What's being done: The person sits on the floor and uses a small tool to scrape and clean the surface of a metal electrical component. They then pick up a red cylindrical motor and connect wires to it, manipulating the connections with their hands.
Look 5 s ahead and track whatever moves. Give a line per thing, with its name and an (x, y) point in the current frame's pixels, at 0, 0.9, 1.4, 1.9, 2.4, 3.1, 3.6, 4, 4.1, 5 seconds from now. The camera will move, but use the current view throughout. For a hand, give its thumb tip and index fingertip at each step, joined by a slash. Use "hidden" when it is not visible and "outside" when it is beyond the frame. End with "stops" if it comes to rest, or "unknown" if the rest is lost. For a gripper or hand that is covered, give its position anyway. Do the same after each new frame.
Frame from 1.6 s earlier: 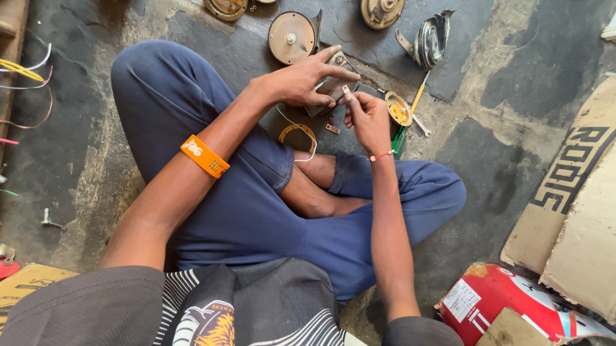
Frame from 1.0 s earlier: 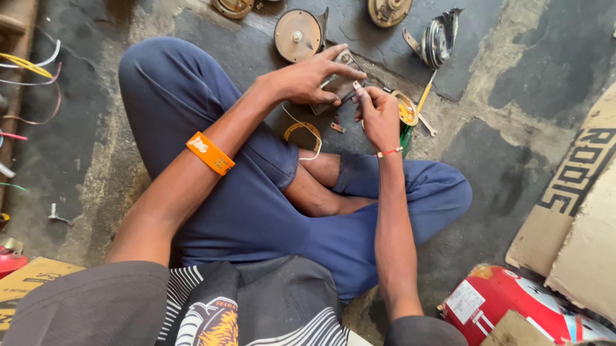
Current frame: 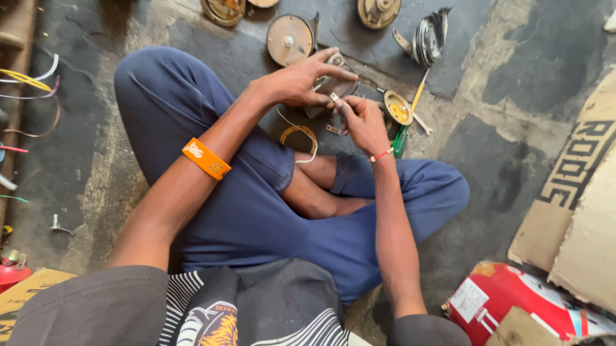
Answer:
small flat metal contact strip: (336, 100) (342, 98) (351, 90) (337, 100) (360, 86) (338, 94) (334, 94) (343, 85) (341, 93) (337, 93)
right hand: (338, 101)/(331, 111) (345, 96)/(346, 109) (351, 91)/(350, 105) (339, 104)/(336, 116) (364, 94)/(352, 93) (344, 95)/(345, 100) (339, 99)/(336, 110) (343, 95)/(342, 111) (345, 91)/(344, 108) (342, 97)/(344, 114)

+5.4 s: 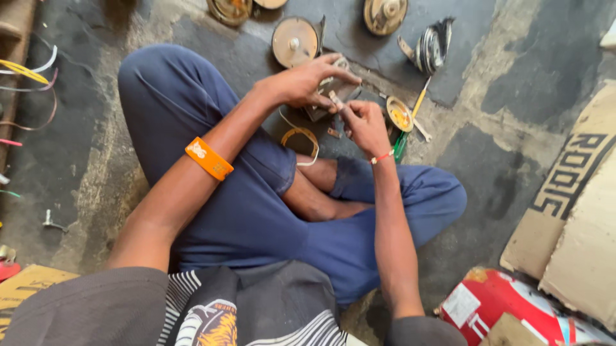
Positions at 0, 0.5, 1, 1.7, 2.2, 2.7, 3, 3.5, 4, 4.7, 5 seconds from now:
small flat metal contact strip: (335, 99) (342, 95) (353, 94) (342, 98) (340, 100) (336, 103) (345, 93) (350, 90) (344, 94) (352, 89) (337, 98)
right hand: (341, 105)/(344, 123) (347, 97)/(348, 113) (351, 102)/(351, 110) (348, 104)/(353, 98) (342, 107)/(337, 112) (342, 106)/(337, 115) (348, 99)/(342, 111) (353, 100)/(347, 113) (349, 103)/(343, 113) (352, 94)/(347, 109) (343, 105)/(338, 116)

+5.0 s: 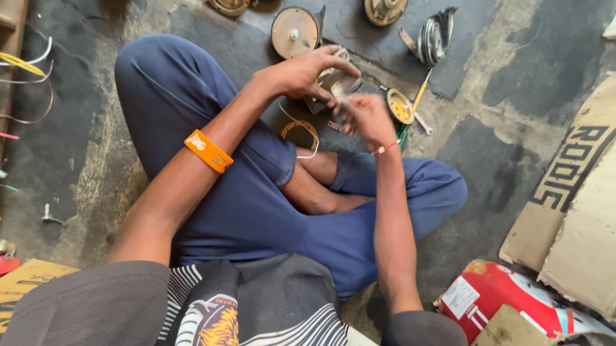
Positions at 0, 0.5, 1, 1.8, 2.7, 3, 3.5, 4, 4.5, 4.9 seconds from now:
small flat metal contact strip: (338, 92) (336, 93) (348, 103) (385, 226) (338, 103) (339, 98) (342, 100) (352, 92) (360, 87) (353, 92)
left hand: (328, 108)/(358, 74) (329, 107)/(358, 72) (332, 122)/(356, 91) (371, 239)/(395, 222) (335, 119)/(362, 84) (339, 111)/(365, 76) stops
right hand: (344, 100)/(339, 111) (342, 99)/(336, 110) (353, 109)/(351, 123) (387, 231)/(379, 239) (347, 102)/(342, 118) (349, 100)/(345, 114) (352, 101)/(350, 117) (356, 91)/(357, 107) (368, 94)/(362, 95) (360, 98)/(362, 95)

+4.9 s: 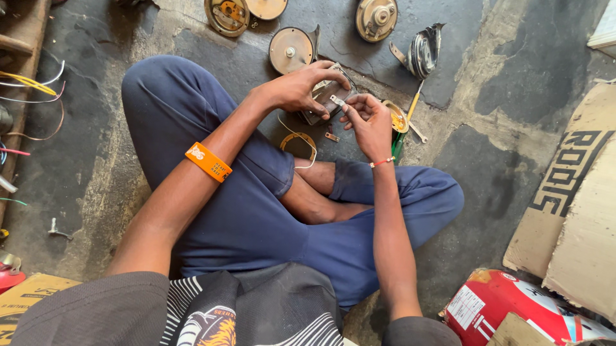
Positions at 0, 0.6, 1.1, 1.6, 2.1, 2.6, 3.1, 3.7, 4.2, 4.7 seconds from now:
small flat metal contact strip: (339, 102) (330, 104) (338, 96) (332, 99) (334, 97) (322, 79) (319, 87) (314, 89) (327, 84) (328, 92)
left hand: (326, 121)/(346, 86) (325, 118)/(346, 86) (324, 118)/(345, 86) (323, 119)/(344, 87) (321, 121)/(341, 88) (313, 104)/(329, 71) (310, 106)/(328, 76) (313, 106)/(330, 78) (315, 108)/(333, 79) (322, 108)/(337, 77)
right hand: (345, 107)/(347, 104) (342, 105)/(338, 116) (340, 102)/(341, 117) (335, 106)/(337, 121) (342, 101)/(341, 114) (325, 86)/(325, 101) (320, 91)/(319, 105) (324, 91)/(322, 105) (328, 88)/(333, 106) (331, 95)/(336, 112)

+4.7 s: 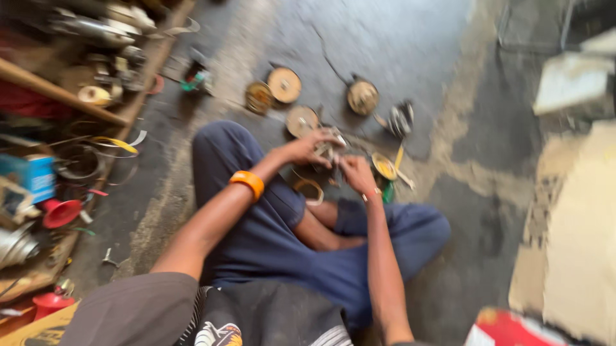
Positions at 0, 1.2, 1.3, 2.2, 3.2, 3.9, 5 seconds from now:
small flat metal contact strip: (335, 157) (349, 155) (350, 155) (348, 157) (345, 158) (347, 158) (358, 158)
left hand: (329, 168)/(342, 145) (335, 172)/(351, 150) (336, 171)/(351, 149) (335, 170)/(350, 149) (333, 171)/(349, 153) (334, 172)/(351, 148) (337, 167)/(355, 143)
right hand: (337, 159)/(341, 173) (354, 160)/(349, 166) (355, 160)/(351, 161) (351, 161)/(348, 171) (346, 163)/(345, 173) (349, 165)/(350, 166) (359, 160)/(363, 150)

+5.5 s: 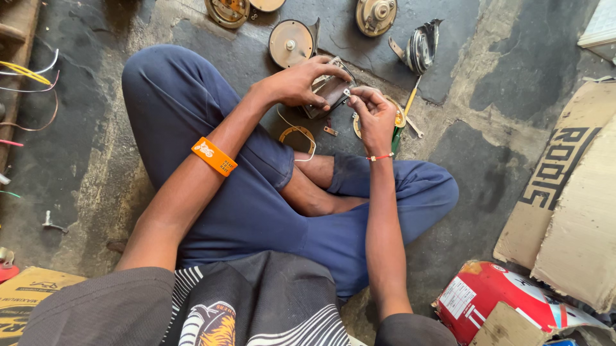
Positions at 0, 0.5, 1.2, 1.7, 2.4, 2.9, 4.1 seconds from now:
small flat metal contact strip: (348, 93) (346, 94) (342, 94) (341, 93) (335, 100) (341, 97) (334, 100)
right hand: (351, 98)/(352, 93) (344, 99)/(346, 100) (344, 96)/(341, 108) (344, 97)/(341, 110) (334, 102)/(335, 117) (341, 94)/(341, 111) (334, 103)/(334, 120)

